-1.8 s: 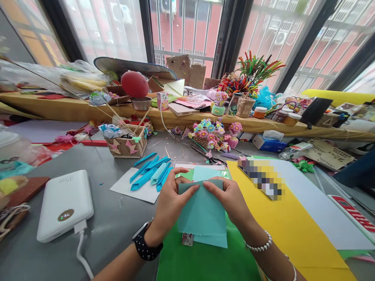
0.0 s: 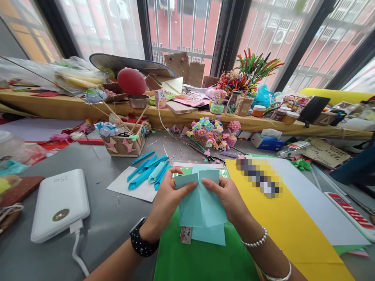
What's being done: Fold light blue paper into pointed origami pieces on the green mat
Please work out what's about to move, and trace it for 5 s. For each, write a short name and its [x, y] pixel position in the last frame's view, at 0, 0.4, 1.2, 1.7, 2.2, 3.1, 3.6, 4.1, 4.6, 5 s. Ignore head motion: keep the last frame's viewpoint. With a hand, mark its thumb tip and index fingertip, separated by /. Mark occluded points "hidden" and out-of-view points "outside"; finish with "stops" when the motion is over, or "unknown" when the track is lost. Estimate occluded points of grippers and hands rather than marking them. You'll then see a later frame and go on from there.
light blue paper piece: [212, 198] [210, 191] [213, 186] [213, 184] [212, 183] [201, 180] [201, 179] [194, 180] [205, 203] [206, 203]
light blue paper piece: [189, 201] [188, 195] [187, 192] [185, 191] [179, 189] [195, 199] stops
left hand: [196, 181]/[182, 174] [195, 181]/[185, 171] [195, 181]/[183, 171] [193, 178]/[183, 168] [188, 178]/[176, 163] [194, 179]/[191, 184] [191, 172]/[195, 181] [193, 177]/[191, 185] [204, 197]/[199, 209] [204, 196]/[200, 211]
right hand: [205, 181]/[201, 183] [204, 182]/[202, 184] [207, 177]/[205, 178] [209, 175]/[206, 176] [211, 173]/[206, 172] [208, 177]/[206, 175] [209, 181]/[202, 174] [202, 189]/[193, 182] [201, 183]/[200, 187] [202, 182]/[203, 192]

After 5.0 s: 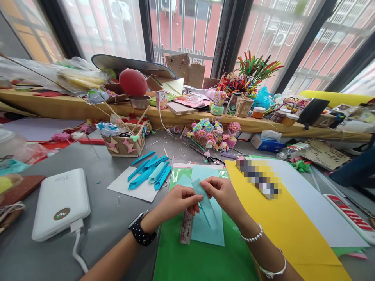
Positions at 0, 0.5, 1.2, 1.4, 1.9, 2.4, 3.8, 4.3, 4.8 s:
light blue paper piece: [205, 204] [205, 204] [199, 191] [199, 190] [198, 196] [196, 192] [195, 184] [196, 186] [196, 187]
left hand: [204, 196]/[200, 211] [204, 198]/[202, 212] [198, 186]/[194, 196] [197, 185]/[195, 197] [196, 187]/[195, 187] [194, 185]/[193, 187] [189, 181]/[190, 184] [192, 181]/[192, 185] [192, 185]/[193, 186]
right hand: [202, 182]/[202, 192] [200, 184]/[202, 191] [199, 186]/[199, 193] [199, 187]/[201, 193] [197, 193]/[200, 198] [198, 190]/[199, 196] [208, 178]/[205, 175] [203, 183]/[201, 187] [202, 185]/[200, 188]

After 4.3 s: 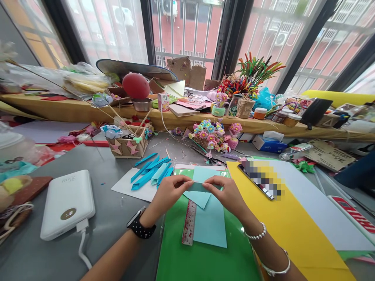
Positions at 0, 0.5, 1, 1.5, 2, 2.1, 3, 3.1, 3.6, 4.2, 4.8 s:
left hand: [194, 182]/[194, 186] [194, 186]/[195, 187] [195, 189]/[194, 192] [189, 183]/[190, 185] [194, 190]/[195, 191] [192, 186]/[194, 188] [186, 182]/[189, 178] [189, 185]/[191, 183] [188, 184]/[190, 185] [186, 184]/[188, 185] [184, 181]/[187, 181]
right hand: [204, 184]/[203, 188] [204, 186]/[202, 189] [202, 190]/[199, 193] [213, 176]/[210, 177] [201, 189]/[198, 192] [203, 187]/[198, 188] [206, 184]/[203, 186] [205, 186]/[201, 188] [208, 182]/[202, 183] [211, 180]/[207, 175] [206, 182]/[205, 184]

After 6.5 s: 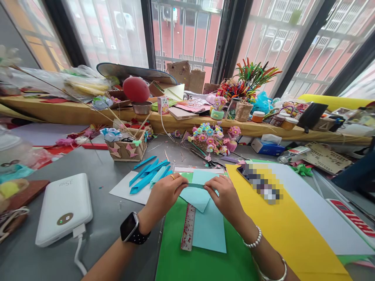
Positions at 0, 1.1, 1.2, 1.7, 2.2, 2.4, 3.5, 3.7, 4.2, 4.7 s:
left hand: [186, 184]/[188, 183] [196, 197]/[198, 184] [198, 198]/[198, 186] [187, 184]/[188, 188] [187, 185]/[187, 187] [187, 185]/[187, 186] [184, 181]/[185, 183] [186, 182]/[186, 185] [180, 178]/[182, 181] [186, 185]/[187, 188]
right hand: [206, 186]/[204, 189] [207, 183]/[206, 192] [205, 185]/[204, 192] [209, 181]/[206, 184] [209, 183]/[207, 186] [212, 179]/[210, 180] [214, 180]/[212, 181] [211, 181]/[209, 179] [208, 184]/[204, 185] [208, 183]/[204, 183]

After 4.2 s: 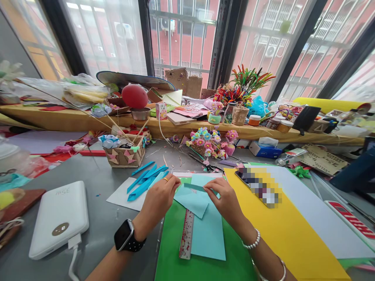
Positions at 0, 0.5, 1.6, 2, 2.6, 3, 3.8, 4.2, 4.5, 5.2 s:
light blue paper piece: [197, 188] [196, 189] [194, 189] [195, 193] [195, 192] [194, 188] [196, 198] [198, 195] [197, 199] [199, 200]
left hand: [178, 184]/[180, 187] [184, 191]/[185, 194] [181, 189]/[183, 190] [187, 193]/[190, 195] [186, 193]/[189, 193] [181, 188]/[184, 187] [193, 202]/[199, 193] [199, 204]/[198, 193] [200, 203]/[200, 195] [201, 202]/[201, 194]
right hand: [206, 189]/[202, 191] [206, 189]/[202, 188] [206, 190]/[202, 191] [203, 193]/[197, 192] [203, 192]/[200, 192] [207, 188]/[204, 190] [200, 194]/[200, 200] [199, 195]/[200, 199] [200, 193]/[204, 201] [200, 192]/[206, 200]

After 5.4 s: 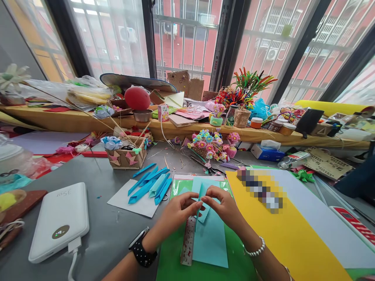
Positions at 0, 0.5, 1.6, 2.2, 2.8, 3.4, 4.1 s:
light blue paper piece: [199, 204] [197, 208] [199, 216] [197, 217] [196, 223] [190, 230] [190, 231]
left hand: [202, 203]/[202, 198] [198, 198]/[198, 200] [196, 196]/[189, 206] [196, 196]/[193, 205] [197, 203]/[193, 212] [202, 212]/[193, 219] [202, 212]/[199, 218]
right hand: [202, 196]/[207, 205] [204, 198]/[209, 205] [203, 203]/[197, 196] [202, 203]/[195, 199] [200, 198]/[202, 206] [199, 201]/[203, 213] [199, 201]/[205, 214]

